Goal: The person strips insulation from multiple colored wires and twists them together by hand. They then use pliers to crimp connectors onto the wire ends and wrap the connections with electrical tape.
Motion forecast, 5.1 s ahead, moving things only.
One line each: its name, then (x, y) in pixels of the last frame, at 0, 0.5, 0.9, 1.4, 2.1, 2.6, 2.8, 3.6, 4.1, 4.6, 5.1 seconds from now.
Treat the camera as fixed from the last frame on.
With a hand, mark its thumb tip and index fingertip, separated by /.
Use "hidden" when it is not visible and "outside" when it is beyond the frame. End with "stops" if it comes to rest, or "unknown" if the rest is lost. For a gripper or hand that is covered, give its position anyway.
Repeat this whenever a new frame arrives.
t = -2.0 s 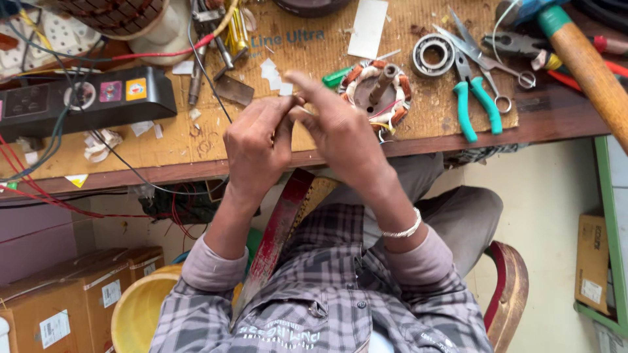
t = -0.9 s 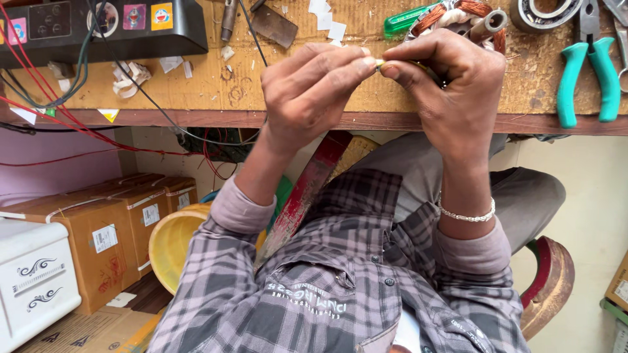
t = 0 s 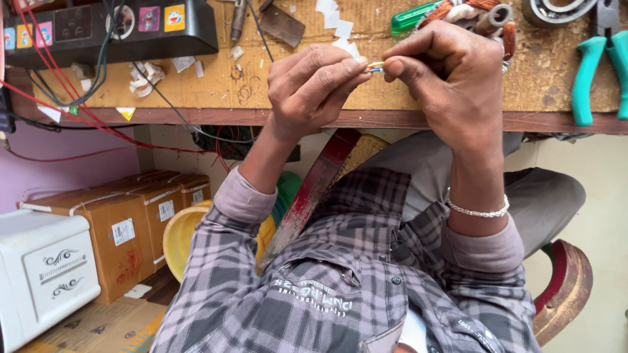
copper-wound fan stator with colored leads: (471, 24) (468, 25) (467, 28) (426, 30) (431, 55) stops
thin black wire: (211, 135) (211, 135) (211, 135) (211, 135) (211, 135) (165, 154) (187, 146) (206, 151) (223, 156) (222, 141) (392, 182)
left hand: (368, 70)/(357, 62) (275, 64)/(298, 81) (360, 47)/(366, 72) (371, 63)/(370, 75) (295, 34)/outside (274, 44)/outside (318, 103)/(308, 80) (337, 136)/(347, 130) (366, 145)/(376, 146) (356, 127)/(360, 126) (364, 86)/(360, 49)
right hand: (384, 59)/(393, 55) (391, 53)/(400, 52) (384, 51)/(394, 51) (382, 74)/(382, 59) (353, 70)/(353, 60) (332, 49)/(323, 15) (345, 13)/outside (366, 154)/(365, 142) (385, 154)/(389, 153) (381, 140)/(379, 132) (482, 144)/(472, 140)

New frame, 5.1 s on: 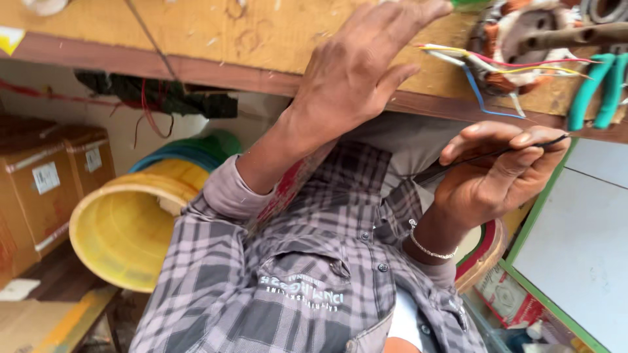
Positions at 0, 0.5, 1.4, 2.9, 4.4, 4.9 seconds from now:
copper-wound fan stator with colored leads: (530, 41) (558, 38) (519, 28) (486, 15) (452, 15) outside
thin black wire: (407, 176) (254, 122) (259, 133) (257, 124) (309, 129) (186, 103)
left hand: (408, 68)/(424, 22) (437, 90)/(440, 73) (458, 95)/(486, 85) (444, 77)/(466, 60) unknown
right hand: (529, 157)/(508, 146) (469, 59)/(471, 45) (483, 93)/(480, 80) (473, 71)/(478, 80) (414, 117)/(435, 92) (464, 143)/(464, 127)

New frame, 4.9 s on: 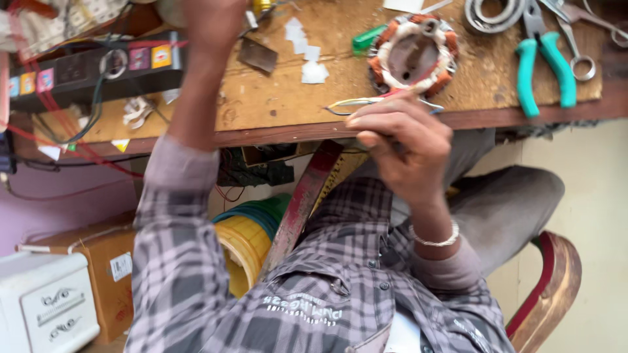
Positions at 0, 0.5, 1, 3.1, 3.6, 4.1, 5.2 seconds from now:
yellow-handled electrode tool with cable: hidden (435, 142) (480, 133) (297, 166) (330, 167) (415, 128) (466, 139)
right hand: (354, 131)/(355, 121) (417, 136)/(397, 98) (489, 133)/(456, 135) (319, 160)/(329, 143) (349, 169)/(352, 145) (449, 121)/(433, 98) (484, 143)/(496, 108)

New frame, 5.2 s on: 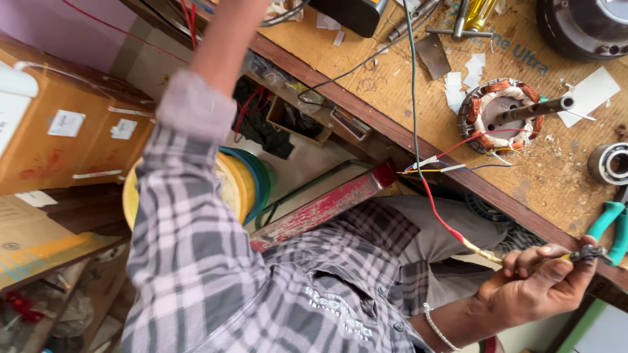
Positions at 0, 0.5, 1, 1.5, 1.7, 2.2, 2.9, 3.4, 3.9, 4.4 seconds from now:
copper-wound fan stator with colored leads: (500, 116) (500, 116) (500, 116) (500, 116) (500, 116) (498, 118) (494, 104) stops
yellow-handled electrode tool with cable: (561, 259) (557, 281) (563, 268) (586, 219) (619, 224) (612, 203) (612, 177) (615, 167) stops
right hand: (563, 269)/(579, 246) (575, 281)/(560, 272) (574, 277)/(574, 259) (594, 232)/(577, 208) outside/(612, 213) outside/(611, 194) (591, 149)/(585, 148) (590, 140)/(580, 142) (624, 158)/(603, 150) outside/(624, 161)

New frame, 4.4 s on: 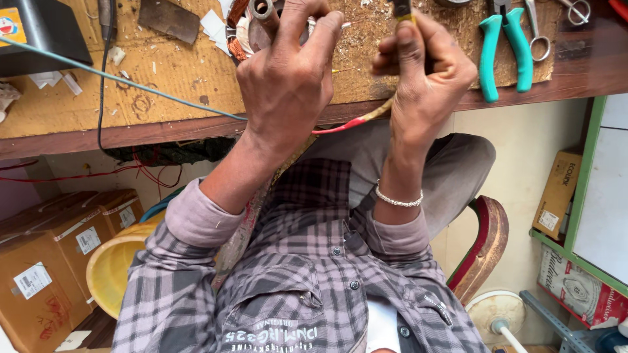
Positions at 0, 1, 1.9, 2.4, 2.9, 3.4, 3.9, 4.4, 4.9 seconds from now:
yellow-handled electrode tool with cable: (405, 22) (386, 18) (380, 22) stops
left hand: (329, 35)/(337, 16) (343, 18)/outside (347, 14)/(333, 11) (340, 17)/(332, 8) (340, 17)/(331, 11) (340, 21)/(332, 15) (339, 20)/(331, 14) (345, 15)/(332, 11) (344, 17)/(330, 14)
right hand: (412, 18)/(409, 1) (387, 25)/(383, 27) (378, 30)/(375, 31) (376, 28)/(373, 30) (377, 28)/(373, 31) (376, 24)/(371, 30) (375, 24)/(370, 29) (377, 30)/(371, 36) (376, 30)/(372, 38)

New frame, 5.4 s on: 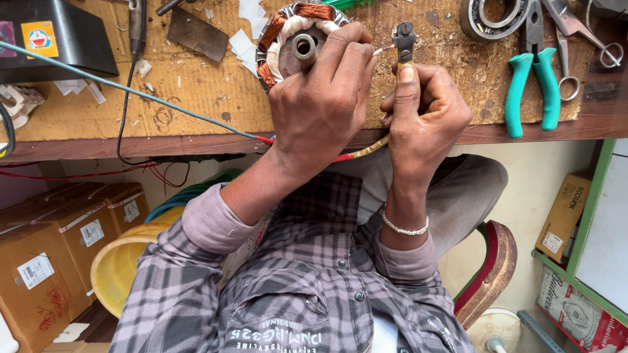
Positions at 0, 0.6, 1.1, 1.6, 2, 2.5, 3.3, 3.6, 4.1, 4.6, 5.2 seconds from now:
copper-wound fan stator with colored leads: (301, 46) (302, 47) (301, 52) (315, 69) (316, 66) (316, 64) (317, 54) (320, 50) (318, 54) stops
yellow-handled electrode tool with cable: (405, 62) (404, 61) (444, 62) (447, 70) (454, 70) (441, 74) (412, 84) (402, 86) stops
left hand: (375, 57)/(362, 54) (373, 58)/(361, 52) (369, 76)/(366, 42) (347, 110)/(345, 97) (358, 106)/(358, 96) (368, 93)/(364, 81) (368, 83)/(359, 72) (368, 80)/(358, 78) stops
right hand: (405, 66)/(399, 74) (404, 62)/(399, 71) (443, 62)/(432, 55) (453, 64)/(443, 47) (459, 67)/(450, 49) (440, 74)/(434, 70) (414, 91)/(406, 93) (405, 93)/(396, 95) stops

